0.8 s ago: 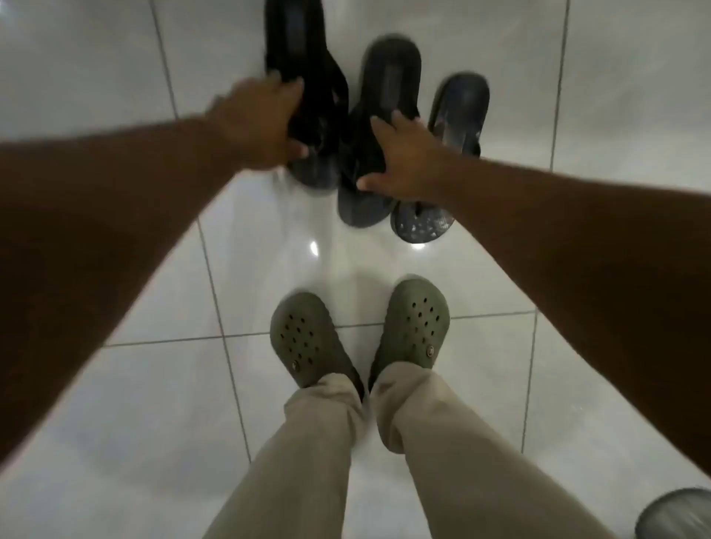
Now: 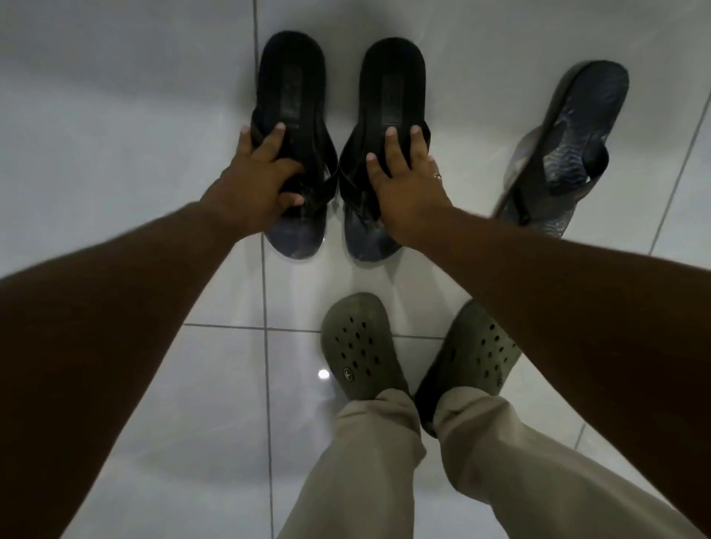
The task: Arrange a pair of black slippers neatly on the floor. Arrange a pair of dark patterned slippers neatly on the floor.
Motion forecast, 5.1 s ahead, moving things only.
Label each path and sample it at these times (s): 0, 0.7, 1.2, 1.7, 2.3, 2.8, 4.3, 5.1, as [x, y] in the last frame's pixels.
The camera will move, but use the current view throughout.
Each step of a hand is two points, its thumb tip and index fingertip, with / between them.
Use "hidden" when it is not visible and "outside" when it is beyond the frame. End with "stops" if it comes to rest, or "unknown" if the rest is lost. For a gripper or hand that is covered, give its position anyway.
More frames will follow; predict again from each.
black slipper: [293, 144] [309, 158] [309, 158] [309, 158] [309, 158] [309, 158] [118, 147] [31, 144]
black slipper: [383, 150] [383, 161] [383, 161] [383, 161] [383, 161] [383, 161] [227, 148] [208, 178]
dark patterned slipper: [564, 156] [564, 156] [564, 156] [595, 175] [662, 177] [657, 201] hidden [547, 189]
dark patterned slipper: hidden outside outside outside [558, 148] [567, 164] [516, 172] [516, 172]
left hand: [298, 195]/[297, 168] [364, 152]/[367, 85] outside outside [553, 199]/[542, 182] [558, 220]/[562, 179] [159, 207]/[154, 143] [148, 230]/[136, 129]
right hand: [380, 219]/[374, 149] [439, 166]/[469, 70] [505, 8]/outside [556, 154]/[586, 119] [603, 181]/[641, 126] [594, 204]/[625, 151] [214, 202]/[217, 145] [210, 162]/[209, 92]

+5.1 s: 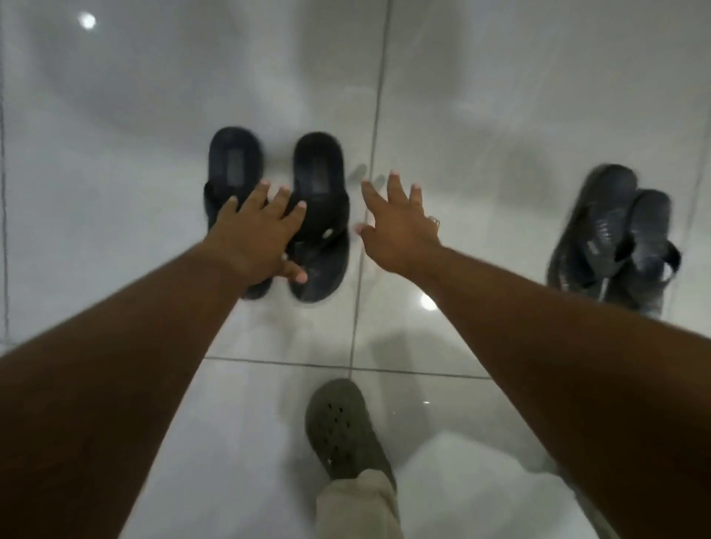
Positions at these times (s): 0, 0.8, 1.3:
dark patterned slipper: [644, 250] [704, 263] outside
dark patterned slipper: [592, 231] [606, 237] outside
left hand: [307, 273]/[303, 198] [599, 285]/[612, 240] outside
right hand: [361, 223]/[365, 175] [640, 304]/[660, 262] outside

